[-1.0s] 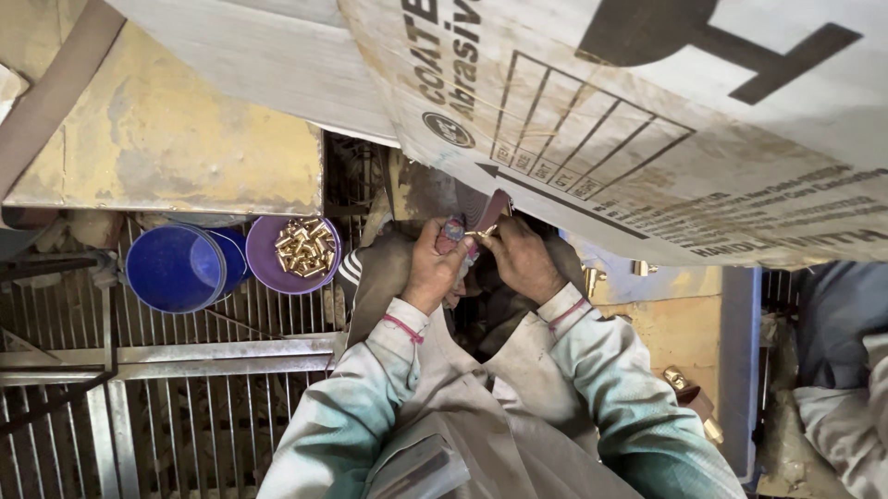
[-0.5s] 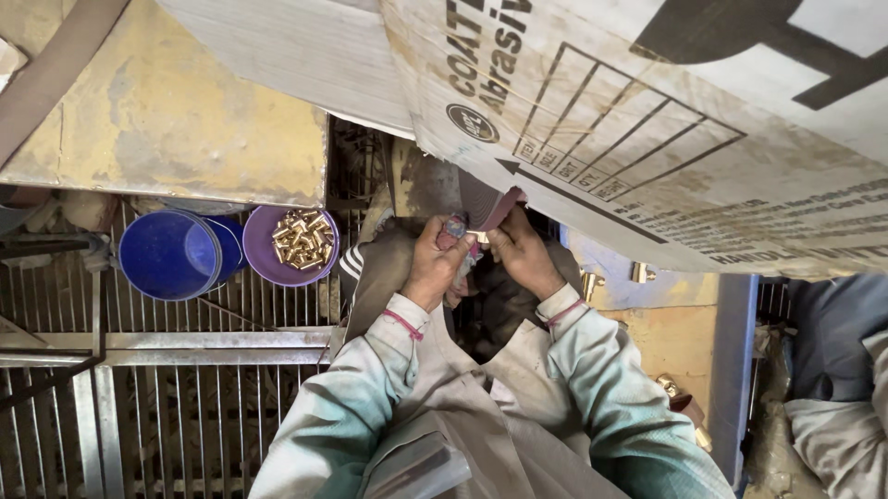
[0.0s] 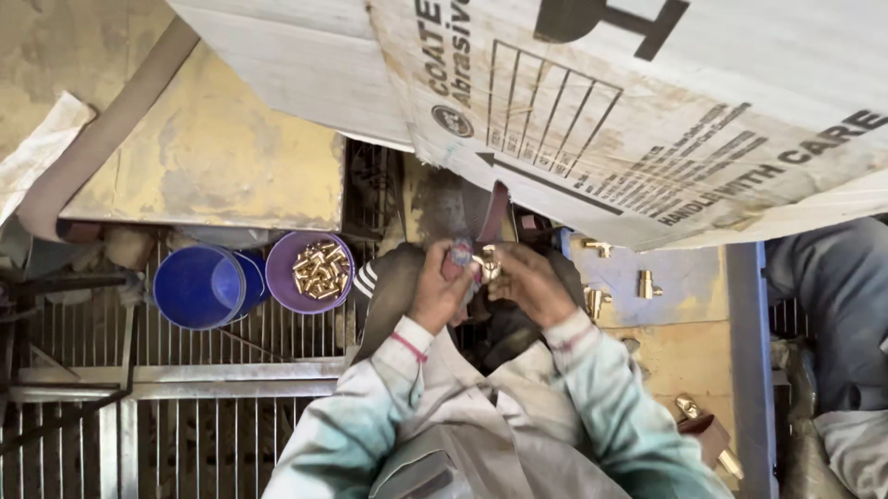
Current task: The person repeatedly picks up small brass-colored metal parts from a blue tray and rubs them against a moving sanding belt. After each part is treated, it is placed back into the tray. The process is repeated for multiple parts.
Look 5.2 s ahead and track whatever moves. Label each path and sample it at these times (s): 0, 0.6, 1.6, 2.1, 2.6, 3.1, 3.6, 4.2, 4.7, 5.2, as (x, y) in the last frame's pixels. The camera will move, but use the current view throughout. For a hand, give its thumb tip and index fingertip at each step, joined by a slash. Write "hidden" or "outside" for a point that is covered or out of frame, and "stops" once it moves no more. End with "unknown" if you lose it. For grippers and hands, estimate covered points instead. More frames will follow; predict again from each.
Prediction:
brass tee fitting: (487, 262) (491, 319) hidden hidden hidden hidden hidden hidden hidden hidden
brass tee fitting: (598, 248) (598, 248) (598, 248) (599, 253) (600, 258) (601, 261) (616, 272) (508, 329) (502, 323) (497, 283)
blue and pink rag: (459, 259) (460, 292) (495, 327) (478, 315) (480, 323) (480, 326) (477, 322) (463, 320) (468, 314) (471, 282)
left hand: (477, 260)/(462, 240) (460, 299)/(465, 279) (504, 345)/(501, 323) (490, 327)/(486, 311) (492, 335)/(487, 321) (493, 336)/(485, 317) (492, 331)/(486, 315) (474, 327)/(473, 310) (484, 327)/(479, 303) (482, 290)/(474, 274)
right hand: (503, 246)/(490, 248) (497, 333)/(511, 318) (527, 319)/(530, 296) (596, 272)/(619, 261) (597, 255)/(608, 250) (589, 269)/(599, 258) (635, 266)/(618, 263) (519, 324)/(505, 309) (503, 332)/(504, 304) (506, 286)/(507, 271)

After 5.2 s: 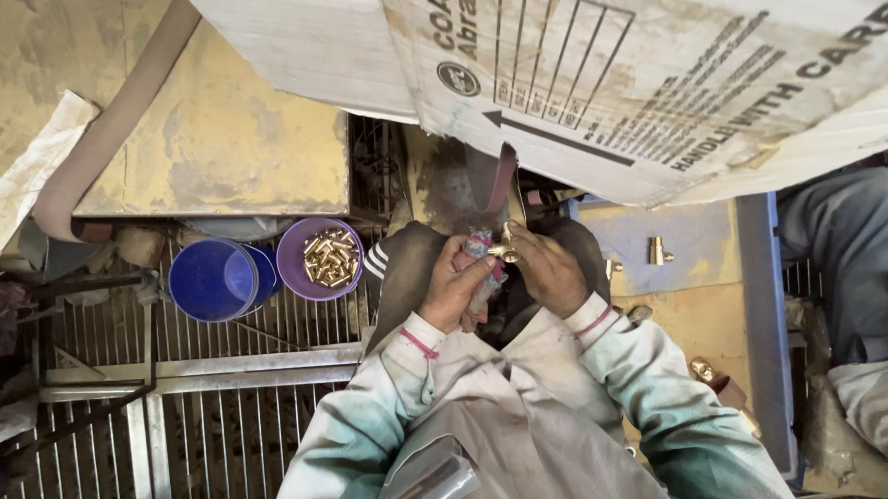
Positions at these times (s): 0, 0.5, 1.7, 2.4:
brass tee fitting: (504, 249) (494, 229) stops
blue and pink rag: (477, 252) (467, 231) (462, 228) (462, 225)
left hand: (489, 259)/(481, 244) (485, 230)/(478, 217) (479, 229)/(472, 217) (478, 227)/(466, 214)
right hand: (514, 253)/(514, 237) (504, 231)/(501, 214) (494, 224)/(488, 220) (501, 222)/(490, 231)

